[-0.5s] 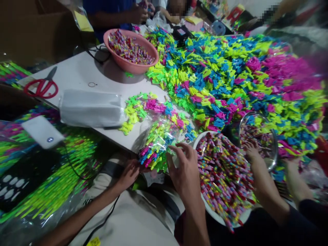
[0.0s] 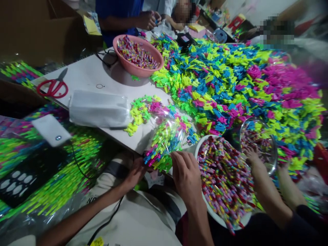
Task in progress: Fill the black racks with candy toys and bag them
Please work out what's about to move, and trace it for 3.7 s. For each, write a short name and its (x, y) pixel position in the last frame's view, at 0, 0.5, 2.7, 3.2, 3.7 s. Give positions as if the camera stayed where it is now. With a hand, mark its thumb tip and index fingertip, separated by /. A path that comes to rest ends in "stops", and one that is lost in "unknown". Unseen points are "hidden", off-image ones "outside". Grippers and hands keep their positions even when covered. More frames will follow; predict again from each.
clear bag of racked candy toys: (164, 143) (161, 142) (157, 140) (158, 142) (157, 139)
right hand: (173, 160)/(169, 155) (180, 149)/(177, 143) (165, 176)/(161, 171) (160, 184)/(156, 179) (156, 169)/(157, 163)

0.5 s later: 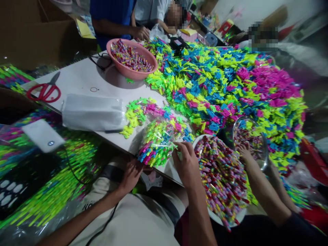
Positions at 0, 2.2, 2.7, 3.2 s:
right hand: (175, 150)/(172, 143) (161, 177)/(157, 172) (157, 185)/(153, 180) (152, 171)/(153, 164)

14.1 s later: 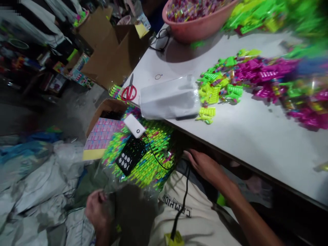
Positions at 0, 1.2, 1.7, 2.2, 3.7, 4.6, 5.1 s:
black plastic rack with holes: hidden (228, 154) (274, 162) (296, 168) (315, 176) (300, 176) (288, 164)
yellow candy toy gun: (207, 114) (207, 114) outside (293, 135) (269, 134) (271, 127) (262, 122)
green candy toy gun: hidden hidden hidden hidden outside (281, 143) (271, 134)
left hand: (108, 179)/(107, 174) (210, 168)/(221, 147) (282, 173)/(273, 151) (264, 140)/(268, 136) (285, 133)/(281, 135) (279, 131)/(271, 129) (275, 126)/(272, 124)
right hand: (187, 152)/(185, 153) (225, 100)/(222, 102) outside (292, 132)/(278, 130) (303, 147)/(289, 146) outside outside

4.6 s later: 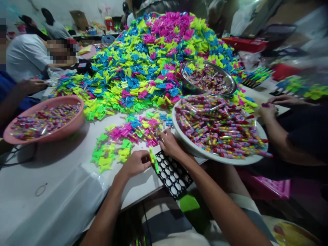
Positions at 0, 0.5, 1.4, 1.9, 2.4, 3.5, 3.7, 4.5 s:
black plastic rack with holes: (172, 174) (167, 172) (166, 173) (165, 171) (169, 170) (167, 162) (164, 160) (165, 165)
pink candy toy gun: hidden (162, 149) (175, 153) (167, 163) (158, 172) stops
yellow candy toy gun: hidden hidden hidden hidden hidden (170, 177) (165, 181) (164, 183)
left hand: (151, 161)/(148, 162) (148, 159)/(147, 159) (147, 161)/(148, 159) (146, 161)/(147, 160) (150, 158)/(149, 159) (150, 153)/(150, 153) (150, 154)/(148, 155) (147, 155)/(146, 156)
right hand: (161, 140)/(158, 138) (173, 158)/(170, 158) (164, 163)/(169, 164) (156, 170)/(156, 170) (160, 148)/(156, 146) (162, 176)/(158, 177) (164, 166)/(157, 162) (156, 138)/(156, 138)

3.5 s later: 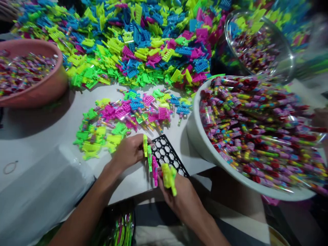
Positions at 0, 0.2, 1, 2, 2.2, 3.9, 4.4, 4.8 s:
pink candy toy gun: (155, 171) (156, 170) (155, 170) (153, 165) stops
yellow candy toy gun: (169, 178) (163, 184) (161, 185) (161, 176) stops
pink candy toy gun: hidden hidden (155, 122) (171, 189) (169, 188) stops
yellow candy toy gun: hidden hidden hidden hidden hidden (162, 107) (164, 137) (160, 133)
left hand: (150, 146)/(149, 146) (149, 147)/(147, 147) (145, 148)/(144, 149) (140, 147)/(145, 144) (141, 145)/(145, 143) (135, 145)/(140, 146) unknown
right hand: (160, 180)/(155, 179) (166, 169)/(157, 161) (160, 128)/(160, 128) (170, 180)/(163, 174) (173, 135)/(172, 131) (160, 112)/(161, 120) (155, 142)/(155, 146) (152, 140)/(151, 141)

